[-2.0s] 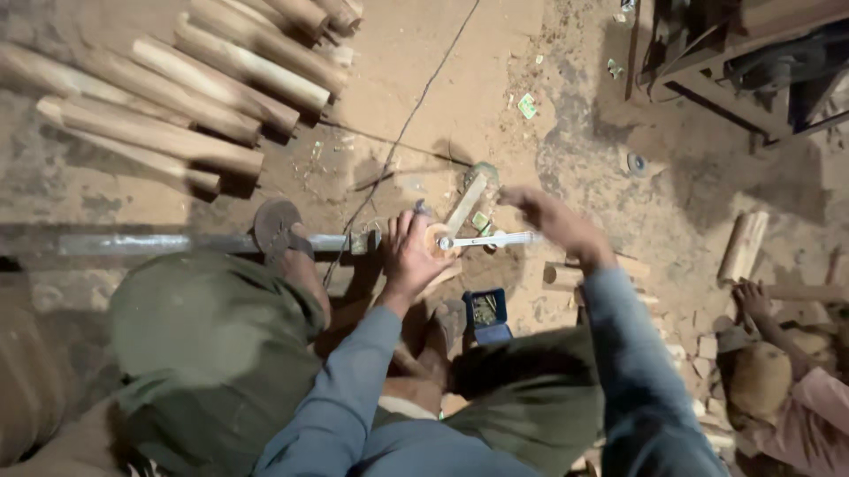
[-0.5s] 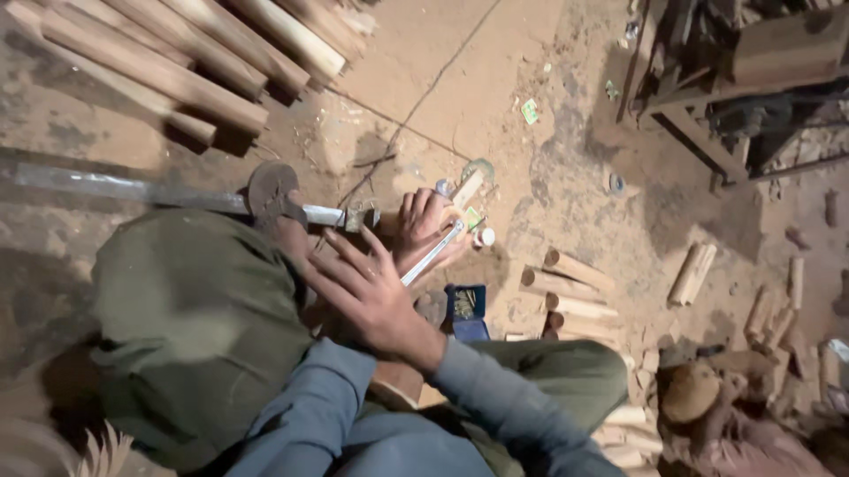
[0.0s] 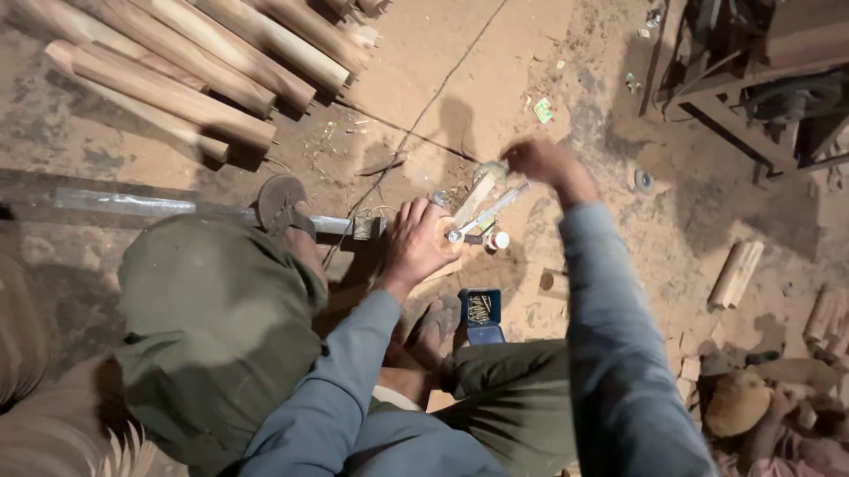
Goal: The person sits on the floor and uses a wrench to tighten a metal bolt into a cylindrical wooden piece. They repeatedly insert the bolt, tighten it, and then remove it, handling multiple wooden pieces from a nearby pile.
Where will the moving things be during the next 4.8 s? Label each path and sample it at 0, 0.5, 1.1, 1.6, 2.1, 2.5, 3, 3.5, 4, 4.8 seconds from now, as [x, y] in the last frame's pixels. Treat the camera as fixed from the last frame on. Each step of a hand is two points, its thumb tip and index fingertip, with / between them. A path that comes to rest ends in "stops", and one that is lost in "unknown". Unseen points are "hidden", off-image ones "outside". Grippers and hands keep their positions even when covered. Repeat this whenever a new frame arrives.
long ring wrench: [491, 211] [458, 282] [456, 193] [510, 254] [441, 302] [449, 296] [491, 325] [462, 321] [457, 324] [478, 341]
short open-end wrench: hidden hidden hidden hidden hidden hidden [427, 253] [430, 282] [441, 288] [440, 280]
wooden cylinder with bolt: [442, 233] [447, 244] [444, 244] [445, 244] [445, 252] stops
small metal nut: [454, 236] [458, 249] [453, 244] [463, 238] [460, 252] [463, 252] [454, 248] stops
left hand: [459, 243]/[445, 217] [464, 244]/[449, 213] [464, 251]/[444, 220] [469, 253]/[454, 224] [459, 247]/[449, 224] [444, 249]/[449, 220] [435, 258]/[427, 237] [442, 262]/[439, 267] [451, 258]/[447, 271] [419, 248]/[441, 269]
right hand: [511, 161]/[500, 151] [425, 338]/[424, 316] [439, 88]/[427, 72] [544, 246]/[541, 272] [413, 332]/[404, 347] [462, 278]/[444, 285] [502, 309]/[488, 315] [469, 308]/[460, 313] [461, 309]/[455, 315] [482, 331]/[468, 324]

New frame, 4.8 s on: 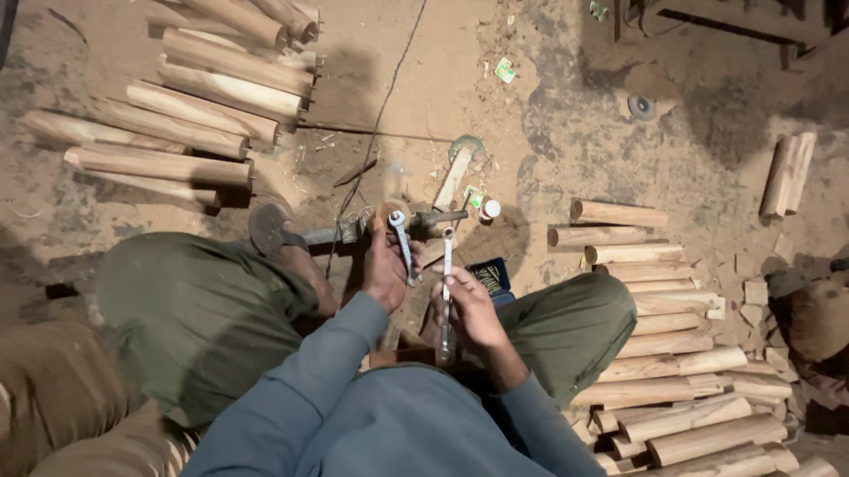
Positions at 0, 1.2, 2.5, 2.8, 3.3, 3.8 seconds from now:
long ring wrench: [447, 291] [444, 237] [445, 243] [446, 239] [452, 268] [452, 277]
short open-end wrench: [405, 248] [399, 244] [419, 237] [402, 248] [394, 249] [395, 253]
left hand: [376, 224]/[405, 238] [383, 227]/[404, 245] [433, 219]/[439, 232] [432, 247]/[425, 260] [422, 255]/[415, 263] [416, 258]/[409, 268]
right hand: [448, 281]/[436, 279] [434, 239]/[445, 237] [446, 248]/[460, 251] [455, 238]/[460, 243] [454, 288]/[453, 307] [453, 301]/[448, 318]

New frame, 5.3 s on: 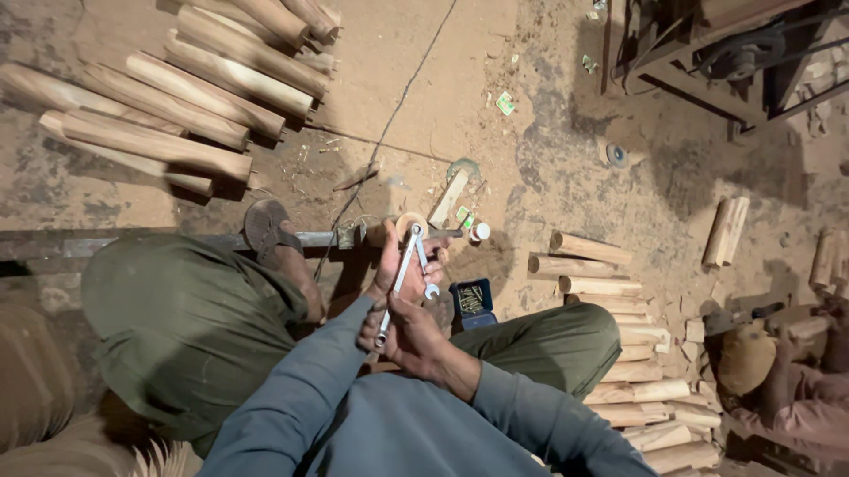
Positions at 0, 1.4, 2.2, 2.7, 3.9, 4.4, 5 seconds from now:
long ring wrench: [398, 285] [399, 285] [455, 233] [418, 168] [474, 274] [381, 283] [390, 282]
short open-end wrench: [424, 264] [407, 257] [400, 257] [408, 251] [424, 260] [370, 233] [377, 231]
left hand: [382, 222]/[445, 239] [424, 266]/[415, 268] [431, 262]/[421, 269] [431, 258]/[418, 267] [446, 269]/[438, 282] [380, 234]/[383, 261] [387, 232]/[394, 252]
right hand: [394, 295]/[382, 311] [402, 297]/[389, 319] [465, 236]/[482, 238] [409, 181]/[425, 167] [473, 283]/[460, 283] [409, 243]/[423, 237] [409, 250]/[410, 239]

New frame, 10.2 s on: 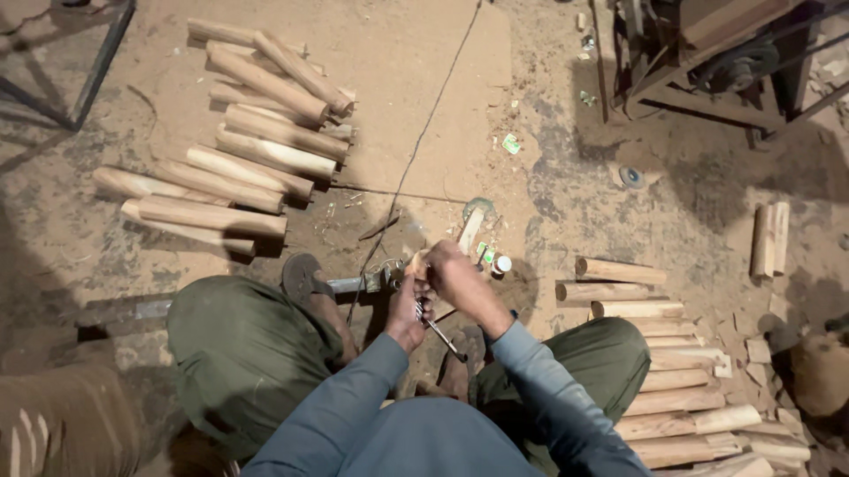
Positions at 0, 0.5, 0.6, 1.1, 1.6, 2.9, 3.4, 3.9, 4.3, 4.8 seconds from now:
long ring wrench: [431, 322] [430, 322] [431, 322] [429, 321] [428, 322] [410, 278] [408, 285] stops
wooden cylinder with bolt: [419, 264] [419, 264] [419, 264] [419, 264] [419, 264] [442, 253] [436, 269] [436, 268] [435, 259] [428, 259]
thin metal clamp handle: hidden hidden hidden hidden hidden [483, 250] [478, 317] [472, 316] [474, 304] [468, 263]
left hand: [411, 274]/[422, 288] [410, 274]/[423, 288] [411, 275]/[424, 288] [407, 272]/[422, 286] [409, 276]/[416, 289] [448, 288]/[418, 263] [445, 290]/[414, 267] stops
right hand: [433, 275]/[426, 265] [427, 277]/[425, 257] [427, 274]/[428, 260] [428, 279]/[439, 268] [432, 288]/[440, 250] [489, 235]/[490, 241] [512, 293]/[499, 302] [480, 298]/[477, 309] [475, 266]/[479, 271] [473, 219]/[471, 228]

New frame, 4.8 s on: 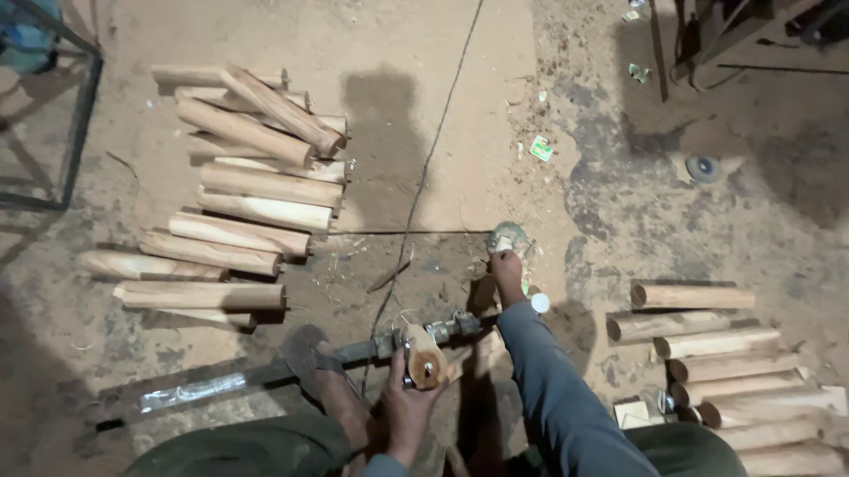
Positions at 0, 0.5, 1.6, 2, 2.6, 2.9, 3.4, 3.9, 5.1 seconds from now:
long ring wrench: [406, 367] [399, 369] [415, 467] [403, 437] [392, 421] [388, 430] [385, 433] hidden [334, 368]
wooden cylinder with drilled end: hidden hidden hidden [758, 409] [758, 409] [758, 409] [774, 393] [827, 453] [451, 349]
thin metal clamp handle: [501, 272] [502, 340] [507, 333] stops
left hand: [451, 377]/[409, 347] [447, 373]/[405, 345] [420, 407]/[421, 428] [404, 377]/[402, 396] [389, 364]/[392, 384] [378, 364]/[383, 390] [373, 367]/[377, 393] [315, 293]/[325, 315] [292, 283]/[318, 309]
right hand: [494, 250]/[493, 258] [492, 362]/[481, 371] [395, 336]/[392, 318] outside [663, 445]/[680, 444] [728, 421]/[733, 431] [797, 425]/[767, 411] [848, 455]/outside [442, 439]/[446, 382]

